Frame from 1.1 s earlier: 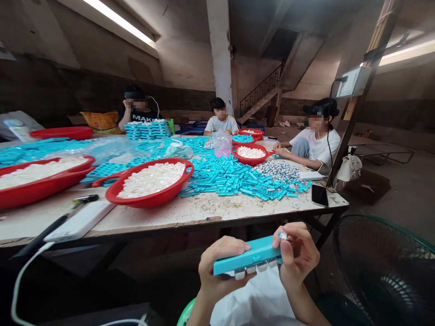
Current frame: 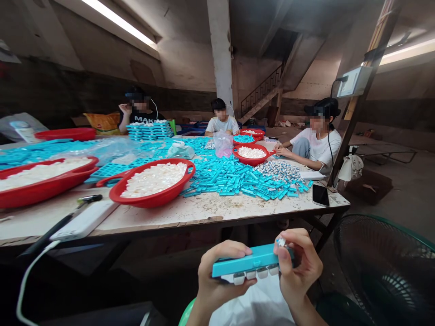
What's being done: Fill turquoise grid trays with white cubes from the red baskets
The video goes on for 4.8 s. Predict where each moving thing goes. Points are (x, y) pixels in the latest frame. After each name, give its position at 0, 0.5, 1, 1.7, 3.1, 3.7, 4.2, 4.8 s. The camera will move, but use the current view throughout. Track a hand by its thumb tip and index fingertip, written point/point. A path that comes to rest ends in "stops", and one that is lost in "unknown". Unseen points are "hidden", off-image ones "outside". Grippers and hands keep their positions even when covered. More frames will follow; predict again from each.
turquoise grid tray with white cubes: (250, 263) (253, 266) (255, 265) (237, 209) (241, 206) (241, 205) (239, 201) (235, 210)
left hand: (257, 283)/(244, 258) (260, 283)/(246, 263) (262, 288)/(250, 255) (238, 204)/(230, 206) (243, 210)/(238, 204) (243, 211)/(238, 203) (240, 203)/(235, 201) (225, 202)/(221, 194)
right hand: (280, 245)/(279, 240) (278, 245)/(280, 241) (276, 245)/(276, 239) (250, 187)/(249, 186) (253, 187)/(252, 187) (253, 186)/(252, 187) (253, 186)/(251, 188) (256, 196)/(253, 193)

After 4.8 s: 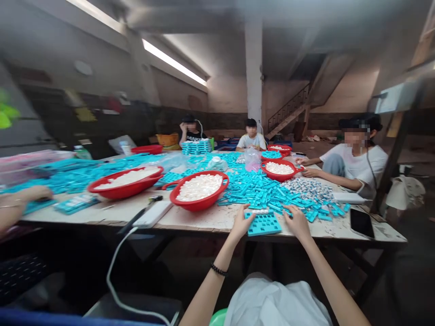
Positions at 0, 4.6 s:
turquoise grid tray with white cubes: (263, 223) (246, 206)
left hand: (255, 213)/(251, 205) (277, 178)/(273, 176)
right hand: (284, 211)/(281, 207) (295, 178)/(290, 175)

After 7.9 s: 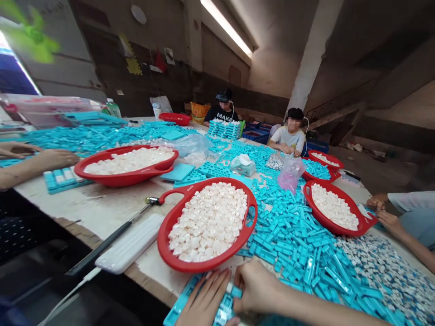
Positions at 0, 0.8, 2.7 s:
turquoise grid tray with white cubes: (205, 305) (203, 309) (216, 300)
left hand: (232, 318)/(233, 277) (234, 317)/(234, 277) (243, 308)/(238, 271)
right hand: (236, 308)/(239, 297) (238, 306)/(238, 300) (247, 287)/(245, 277)

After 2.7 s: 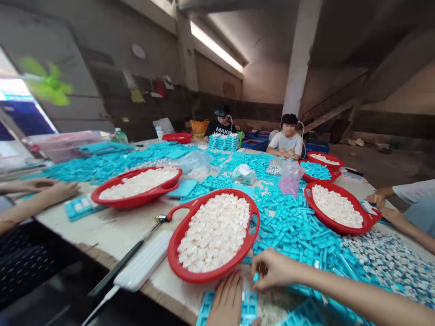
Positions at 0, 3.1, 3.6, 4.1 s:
right hand: (256, 293)/(253, 284) (240, 306)/(240, 292) (235, 308)/(236, 293) (242, 297)/(239, 288)

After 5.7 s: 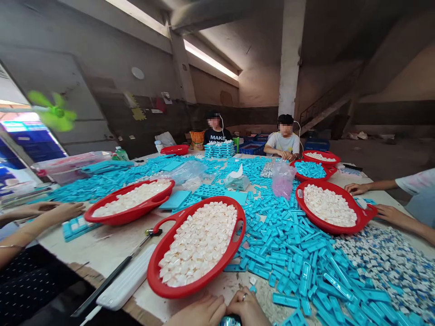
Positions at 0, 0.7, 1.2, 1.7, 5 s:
turquoise grid tray with white cubes: (230, 321) hidden hidden outside outside

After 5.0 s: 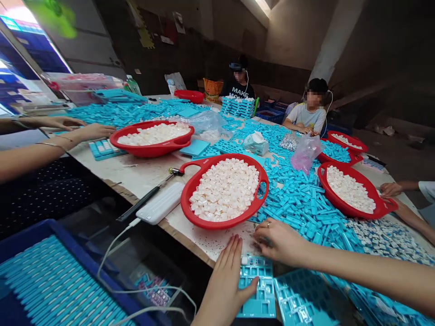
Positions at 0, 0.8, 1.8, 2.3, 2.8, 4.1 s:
turquoise grid tray with white cubes: (250, 286) (249, 279) (254, 268) (253, 274) stops

